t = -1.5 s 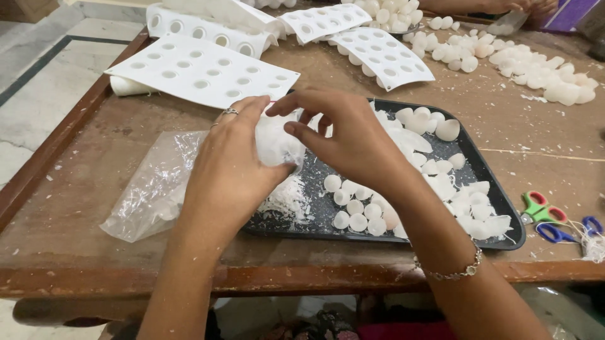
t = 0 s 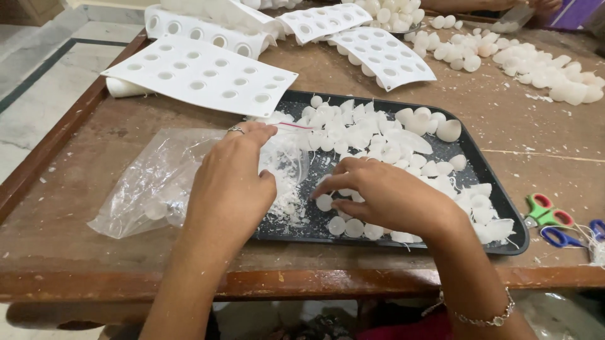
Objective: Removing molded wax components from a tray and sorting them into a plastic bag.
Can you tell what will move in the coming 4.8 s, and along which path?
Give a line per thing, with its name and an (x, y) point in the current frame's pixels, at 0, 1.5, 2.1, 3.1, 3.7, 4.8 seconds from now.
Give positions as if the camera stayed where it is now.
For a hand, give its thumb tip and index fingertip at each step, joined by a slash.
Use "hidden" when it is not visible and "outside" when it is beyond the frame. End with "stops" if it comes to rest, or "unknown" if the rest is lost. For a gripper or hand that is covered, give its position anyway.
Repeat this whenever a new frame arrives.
clear plastic zip bag: (180, 178) (175, 178) (180, 168) (184, 160) (200, 155) (204, 160)
small white wax cone: (324, 202) (264, 158) hidden hidden hidden hidden
left hand: (256, 173)/(267, 129) (257, 174)/(260, 113) (245, 163)/(261, 97) (263, 177)/(253, 97) (272, 184)/(264, 91) (275, 188)/(267, 106)
right hand: (332, 211)/(313, 197) (295, 159)/(268, 125) (371, 236)/(334, 223) (325, 133)/(312, 118) (376, 231)/(365, 206) (383, 174)/(384, 164)

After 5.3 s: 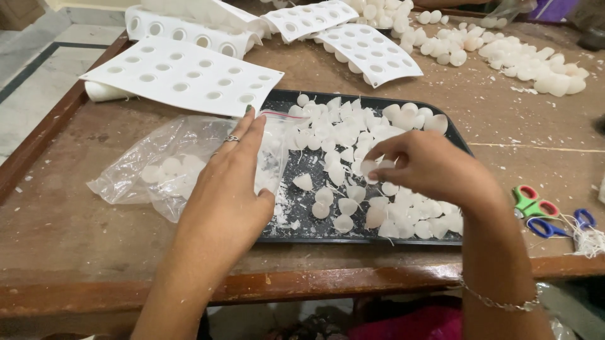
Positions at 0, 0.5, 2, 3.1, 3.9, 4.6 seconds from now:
clear plastic zip bag: (184, 162) (179, 164) (178, 160) (171, 160) (190, 129) (177, 156)
small white wax cone: hidden hidden (322, 146) (263, 128) hidden hidden
left hand: (258, 193)/(254, 111) (265, 198)/(242, 109) (265, 188)/(240, 105) (254, 188)/(234, 102) (226, 146)/(156, 68) (260, 180)/(243, 118)
right hand: (366, 178)/(365, 159) (290, 149)/(277, 113) (325, 158)/(334, 142) (256, 136)/(253, 124) (279, 120)/(264, 119) (342, 176)/(333, 172)

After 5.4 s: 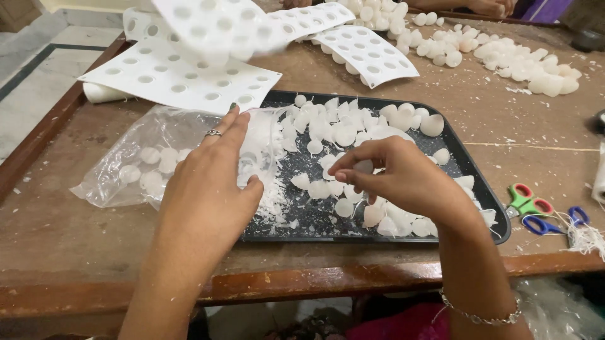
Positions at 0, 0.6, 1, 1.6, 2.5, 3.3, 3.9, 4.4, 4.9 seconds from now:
handful of white wax cones: (363, 167) (391, 177) (394, 198) (394, 187) (411, 141) (416, 172) (416, 149) (416, 128) (263, 151)
right hand: (334, 181)/(338, 176) (359, 192)/(367, 189) (378, 215)/(388, 211) (370, 208)/(379, 201) (413, 108)/(402, 147) (419, 176)/(409, 179) (413, 211)/(431, 206) (425, 119)/(406, 121) (295, 105)/(252, 115)

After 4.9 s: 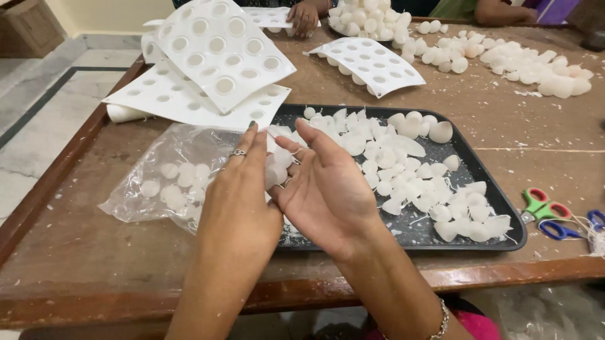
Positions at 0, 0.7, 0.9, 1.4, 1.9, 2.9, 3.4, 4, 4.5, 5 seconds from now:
clear plastic zip bag: (189, 173) (165, 117) (184, 176) (187, 180) (188, 179) (193, 178) (189, 175) (172, 173) stops
handful of white wax cones: hidden hidden (378, 188) (362, 182) (418, 172) (401, 141) hidden hidden hidden hidden
left hand: (258, 199)/(257, 130) (175, 162)/(146, 69) (239, 187)/(238, 109) (248, 191)/(251, 124) (257, 191)/(256, 127) (269, 196)/(266, 122) (262, 188)/(240, 107) (254, 169)/(223, 109) (253, 170)/(227, 110) (256, 171)/(230, 115)
right hand: (309, 121)/(267, 131) (402, 158)/(399, 153) (378, 198)/(380, 180) (368, 188)/(365, 175) (404, 182)/(406, 173) (425, 122)/(393, 112) (336, 122)/(291, 109) (305, 144)/(304, 127) (339, 129)/(329, 129) (306, 122)/(303, 118)

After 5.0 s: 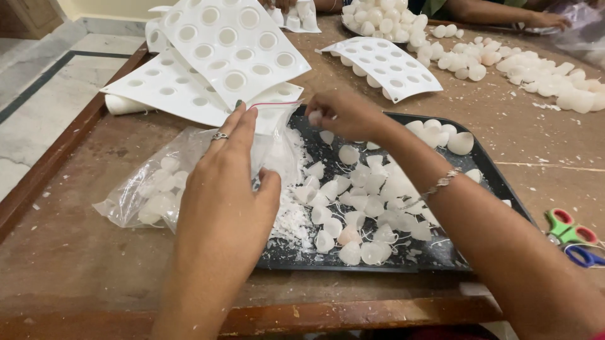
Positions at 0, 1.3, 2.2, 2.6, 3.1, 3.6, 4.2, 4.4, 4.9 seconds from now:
long flat wax piece: hidden hidden hidden hidden hidden hidden (405, 148) (405, 148) (398, 133)
left hand: (268, 173)/(242, 112) (267, 176)/(248, 112) (267, 181)/(246, 119) (266, 181)/(248, 122) (265, 183)/(246, 124) (268, 186)/(249, 125) stops
right hand: (316, 122)/(313, 117) (399, 147)/(375, 148) (392, 131)/(388, 143) (371, 149)/(373, 164) (394, 146)/(410, 181) (416, 129)/(422, 163) (416, 126)/(412, 154) (429, 112)/(407, 138) (416, 129)/(421, 131)

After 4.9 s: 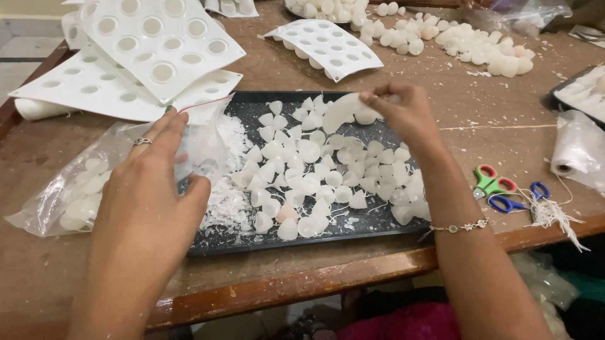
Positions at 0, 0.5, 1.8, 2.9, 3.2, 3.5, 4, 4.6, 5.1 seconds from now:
clear plastic zip bag: (106, 172) (111, 173) (141, 176) (134, 178) stops
long flat wax piece: (340, 111) (403, 127) (405, 133) stops
handful of white wax cones: hidden hidden (431, 130) (420, 124) (416, 122) (394, 134) (386, 117) hidden hidden
left hand: (200, 181)/(175, 117) (203, 181)/(179, 118) (213, 193)/(197, 135) (213, 193)/(198, 133) (212, 193)/(197, 134) (212, 192)/(196, 135) (211, 195)/(195, 138) (205, 195)/(189, 139) (206, 196)/(191, 139)
right hand: (359, 106)/(365, 108) (423, 112)/(435, 113) (445, 103)/(428, 124) (358, 161)/(359, 156) (417, 112)/(392, 108) (375, 126)/(371, 134) (378, 130)/(384, 135) (379, 187)/(380, 174) (391, 145)/(386, 148)

